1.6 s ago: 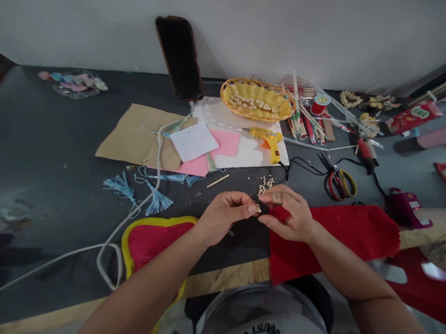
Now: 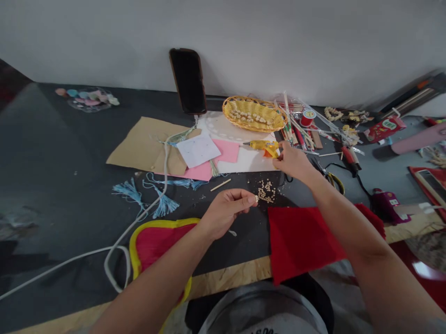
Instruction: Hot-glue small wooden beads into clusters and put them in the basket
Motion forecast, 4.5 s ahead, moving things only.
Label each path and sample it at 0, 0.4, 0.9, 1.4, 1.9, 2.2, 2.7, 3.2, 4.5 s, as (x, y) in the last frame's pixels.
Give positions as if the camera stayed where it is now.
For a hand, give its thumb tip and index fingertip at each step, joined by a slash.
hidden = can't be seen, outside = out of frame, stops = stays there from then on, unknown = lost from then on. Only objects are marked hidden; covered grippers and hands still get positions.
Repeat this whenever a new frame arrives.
yellow hot glue gun: (268, 148) (278, 148) (277, 149) (308, 155) (299, 184) (289, 190) stops
small wooden bead cluster: (256, 199) (254, 196) (253, 195) (253, 194) (248, 190) stops
left hand: (258, 198)/(255, 202) (254, 195)/(253, 199) (255, 194)/(251, 199) (254, 195)/(251, 199) (250, 189)/(247, 195) stops
right hand: (275, 160)/(278, 147) (288, 159)/(289, 150) (278, 157)/(283, 158) (301, 173)/(302, 165) (309, 196)/(289, 195) (299, 203)/(284, 186) stops

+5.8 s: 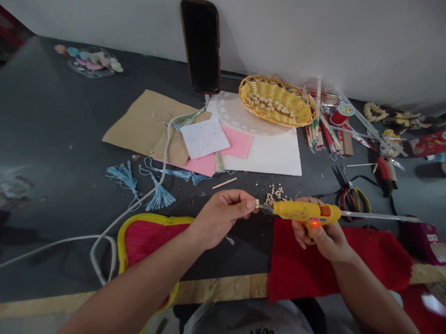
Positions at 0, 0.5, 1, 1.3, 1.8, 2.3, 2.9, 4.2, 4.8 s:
yellow hot glue gun: (309, 214) (308, 215) (324, 195) (315, 164) (300, 156) stops
left hand: (260, 203)/(255, 208) (259, 202)/(255, 208) (259, 203)/(255, 208) (258, 203)/(254, 206) (254, 198)/(251, 199) (257, 201)/(252, 201) (259, 200)/(252, 202) stops
right hand: (315, 228)/(301, 205) (314, 229)/(300, 205) (338, 196)/(310, 201) (309, 170)/(307, 169) (315, 154)/(313, 152) (294, 193)/(282, 189) (283, 189)/(280, 191) (288, 192)/(282, 194) (288, 196)/(283, 199)

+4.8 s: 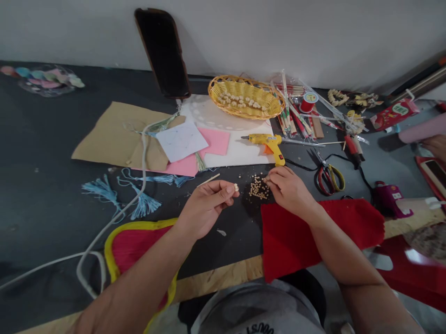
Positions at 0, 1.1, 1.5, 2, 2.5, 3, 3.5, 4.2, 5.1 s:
small wooden bead cluster: (236, 187) (241, 194) (240, 196) (243, 200) (246, 204) stops
small wooden bead: (264, 181) (246, 197) (243, 197) hidden hidden hidden hidden hidden hidden
left hand: (238, 189)/(235, 193) (242, 194)/(240, 200) (242, 196)/(240, 202) (244, 199)/(240, 206) (245, 202)/(243, 210) (248, 205)/(243, 209) stops
right hand: (269, 182)/(265, 186) (250, 195)/(247, 196) (248, 196)/(245, 199) (243, 208)/(242, 196) (247, 207)/(245, 201) (247, 209)/(245, 203) (251, 205)/(251, 205) (249, 210)/(250, 198) (248, 208)/(247, 202)

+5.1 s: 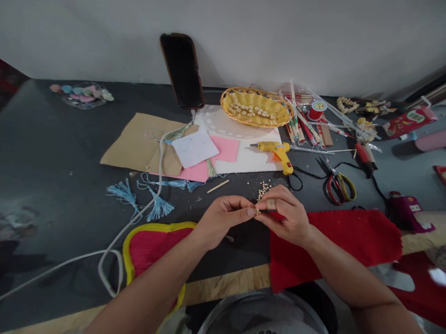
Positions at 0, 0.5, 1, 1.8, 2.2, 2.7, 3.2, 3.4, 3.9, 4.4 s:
small wooden bead cluster: (257, 212) (257, 212) (249, 203) (249, 200) (250, 201) (253, 203) (252, 203) (252, 203) (252, 202) (251, 199)
left hand: (257, 211)/(255, 214) (258, 211)/(255, 213) (251, 202)/(248, 205) (250, 200)/(247, 203) (250, 201)/(248, 202) (254, 205)/(251, 205) (253, 205)/(250, 205) (254, 205)/(250, 205) (253, 205)/(250, 204) (251, 202)/(248, 202)
right hand: (257, 215)/(257, 209) (255, 216)/(257, 210) (261, 211)/(259, 195) (336, 175)/(326, 189) (310, 208)/(306, 210) (307, 195)/(303, 197) (306, 190)/(302, 193) (326, 195)/(327, 207) (397, 231)/(390, 232) (342, 231)/(339, 229)

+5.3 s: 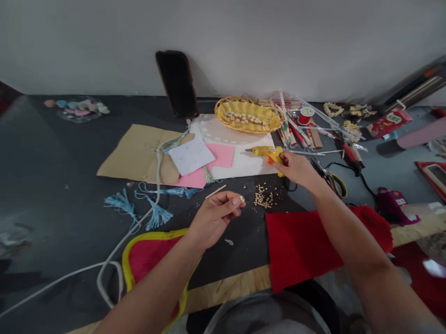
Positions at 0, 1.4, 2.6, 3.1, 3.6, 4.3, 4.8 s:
yellow hot glue gun: (271, 154) (282, 192) (283, 193) (283, 193) (283, 195) (272, 163) (259, 152)
small wooden bead cluster: (242, 199) (240, 201) (242, 202) (241, 201) (241, 200) (259, 225) (245, 202)
left hand: (241, 201)/(241, 203) (241, 198)/(240, 205) (242, 200)/(241, 205) (242, 199)/(240, 205) (242, 198)/(240, 204) (261, 225)/(257, 226) (247, 204)/(245, 207)
right hand: (274, 164)/(280, 164) (294, 205)/(280, 212) (293, 207)/(285, 216) (293, 206)/(283, 214) (294, 207)/(282, 214) (275, 169)/(276, 167) (275, 152)/(276, 149)

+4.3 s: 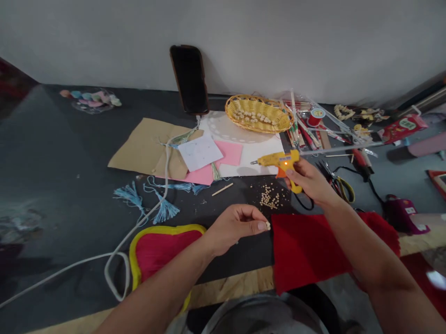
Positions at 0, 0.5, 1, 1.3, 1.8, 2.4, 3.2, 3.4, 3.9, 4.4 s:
yellow hot glue gun: (282, 163) (269, 152) stops
small wooden bead cluster: (268, 225) (254, 202) (245, 191) (246, 192) (246, 193) (250, 196) (261, 211) stops
small wooden bead: hidden hidden hidden hidden hidden (266, 192) (263, 211) (262, 212) hidden hidden
left hand: (270, 225)/(265, 227) (257, 203)/(253, 206) (246, 193)/(243, 196) (246, 194)/(242, 197) (248, 194)/(245, 197) (251, 198)/(248, 201) (263, 210)/(259, 215) stops
right hand: (285, 170)/(285, 168) (284, 152)/(285, 150) (279, 201)/(272, 201) (278, 199)/(269, 199) (268, 197)/(268, 200) (268, 194)/(267, 197) (266, 212)/(264, 213) (266, 213)/(264, 213) (269, 212)/(267, 215) (268, 213)/(266, 217)

